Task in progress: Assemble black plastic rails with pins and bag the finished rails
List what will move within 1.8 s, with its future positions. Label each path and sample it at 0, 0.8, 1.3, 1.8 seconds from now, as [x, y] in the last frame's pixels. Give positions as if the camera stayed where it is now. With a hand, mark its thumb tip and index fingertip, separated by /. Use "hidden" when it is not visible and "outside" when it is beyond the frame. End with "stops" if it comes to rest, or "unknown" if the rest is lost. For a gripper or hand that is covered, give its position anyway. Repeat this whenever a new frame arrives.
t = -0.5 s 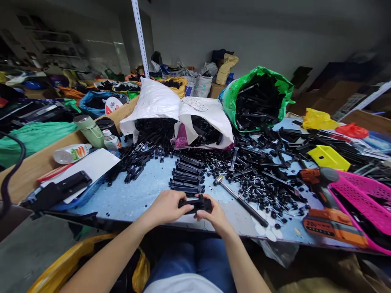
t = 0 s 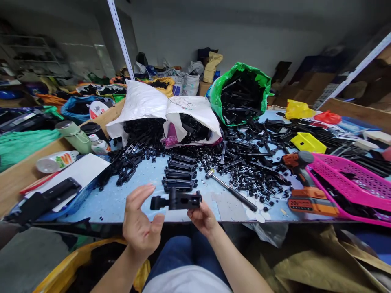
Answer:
assembled black plastic rail: [178, 200] [176, 203] [170, 202] [177, 206]
bunch of assembled black rails: [180, 173] [180, 173] [179, 177] [179, 190]
left hand: [160, 209]/[153, 191] [188, 209]/[175, 189] [170, 198]/[167, 198] [174, 196]/[170, 194]
right hand: [199, 204]/[195, 198] [198, 178]/[187, 176] [182, 166]/[178, 160] [181, 189]/[176, 181]

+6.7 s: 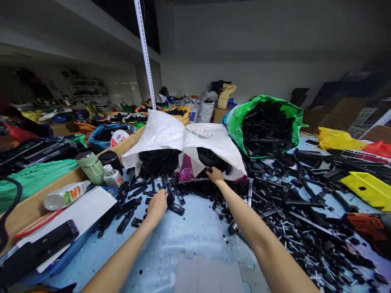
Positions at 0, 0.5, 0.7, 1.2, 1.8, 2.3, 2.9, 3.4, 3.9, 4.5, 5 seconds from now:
black plastic rail body: [209, 169] [229, 271] [230, 261] [219, 259] [225, 270] [224, 268] [226, 271] [233, 273] [244, 286] [235, 273] [230, 273]
short black plastic link: hidden hidden hidden [197, 252] [186, 257] [186, 274] [186, 274] [204, 263] [215, 273] [216, 274] hidden
left hand: [165, 195]/[166, 195] [166, 211]/[173, 205] [171, 211]/[175, 207] [196, 265]/[201, 252] [192, 281]/[193, 266] outside outside [206, 269]/[212, 258] [230, 291]/[224, 277] [221, 286]/[223, 261] [218, 276]/[221, 252]
right hand: [208, 170]/[209, 169] [249, 285]/[239, 260] [241, 279]/[234, 255] [216, 267]/[210, 249] outside/[212, 289] [232, 287]/[212, 269] [217, 258]/[230, 237] [226, 257]/[218, 239] [233, 261]/[225, 239] [226, 283]/[218, 252] [229, 277]/[220, 246]

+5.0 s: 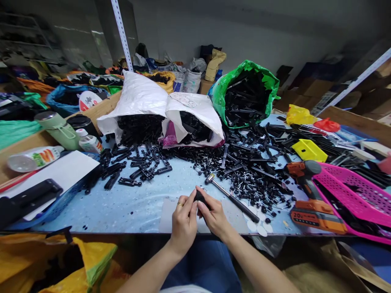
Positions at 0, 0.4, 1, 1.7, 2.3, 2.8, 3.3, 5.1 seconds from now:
black plastic rail body: [202, 203] [197, 215] [187, 210] [181, 213] [193, 207] [193, 207] [193, 209] [212, 269]
long black plastic arm: hidden hidden [219, 173] [211, 220] [215, 217] [215, 219] [215, 219] hidden
left hand: [192, 204]/[195, 190] [187, 210]/[194, 196] [192, 214]/[196, 204] [200, 224]/[200, 209] [195, 170]/[198, 166] [186, 181]/[187, 181] [176, 201]/[177, 205] [190, 292]/[215, 273]
right hand: [200, 204]/[195, 187] [211, 178]/[206, 171] [224, 179]/[222, 170] [212, 222]/[215, 218] [216, 217]/[218, 214] [195, 176]/[195, 176] [204, 187]/[202, 184] [218, 277]/[206, 276]

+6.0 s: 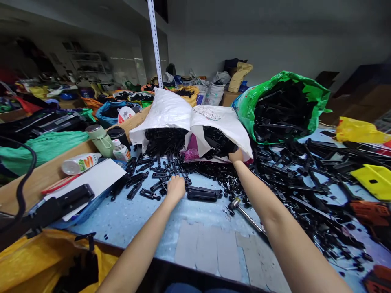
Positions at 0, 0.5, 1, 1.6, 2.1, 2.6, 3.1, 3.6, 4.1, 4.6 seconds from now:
black plastic rail body: hidden [215, 238] [233, 247] [224, 247] [229, 234] [225, 244] [218, 241] [203, 237] [199, 238] [199, 239]
short black plastic link: hidden [191, 224] [193, 227] [205, 236] [213, 239] hidden hidden hidden hidden hidden
long black plastic arm: hidden hidden hidden hidden hidden hidden [263, 183] [238, 262] [234, 260] [234, 258]
left hand: [181, 184]/[183, 184] [185, 226]/[189, 223] [192, 230]/[198, 217] [211, 236]/[213, 221] [215, 245]/[220, 226] [212, 237]/[217, 220] [216, 236]/[225, 235] [212, 244]/[222, 236] [227, 271]/[222, 237] [223, 264]/[222, 236]

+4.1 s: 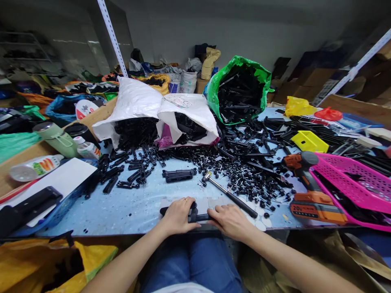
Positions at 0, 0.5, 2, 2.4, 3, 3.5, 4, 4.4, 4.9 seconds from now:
small hammer with black grip: [229, 194] [229, 194] [229, 195] [231, 195] [228, 220] [234, 198] stops
long black plastic arm: [205, 217] [201, 216] [190, 215] [204, 214] [204, 215] [199, 219] [198, 209] [200, 216] [200, 216]
left hand: [199, 226]/[195, 204] [196, 222]/[194, 202] [197, 209]/[198, 196] [236, 250]/[223, 213] [234, 253]/[225, 216] [194, 220]/[189, 201] [196, 209]/[195, 196] [204, 182]/[207, 183] [162, 209]/[166, 205]
right hand: [210, 220]/[212, 216] [209, 218]/[210, 211] [212, 197]/[215, 198] [228, 194]/[232, 195] [229, 223]/[230, 233] [204, 217]/[205, 215] [206, 214]/[209, 210] [211, 172]/[212, 173] [207, 176]/[204, 175]

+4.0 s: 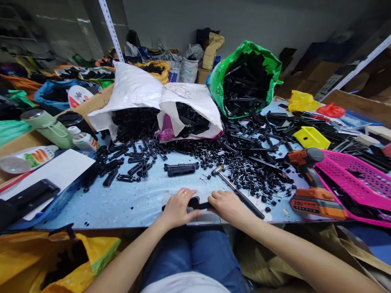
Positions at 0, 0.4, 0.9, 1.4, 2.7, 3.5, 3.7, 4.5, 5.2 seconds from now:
black plastic rail body: [182, 204] [188, 204] [188, 204] [187, 206] [191, 202] [189, 194] [177, 176] [174, 171] [174, 171]
black plastic rail body: hidden hidden hidden hidden hidden hidden hidden [204, 180] [207, 203]
short black plastic link: hidden hidden hidden hidden hidden hidden hidden [173, 178] [191, 196]
left hand: [199, 203]/[198, 190] [206, 176]/[209, 177] [165, 203]/[169, 199] [173, 210]/[176, 200] [194, 192]/[186, 197] [204, 205]/[200, 186] [189, 182]/[188, 172] [175, 179]/[175, 173] [191, 196]/[193, 187]
right hand: [209, 208]/[212, 204] [214, 166]/[214, 167] [210, 171]/[207, 169] [205, 199]/[202, 203] [208, 208]/[215, 204] [190, 161]/[189, 159] [185, 137]/[185, 135] [204, 183]/[200, 174] [200, 190]/[193, 181]

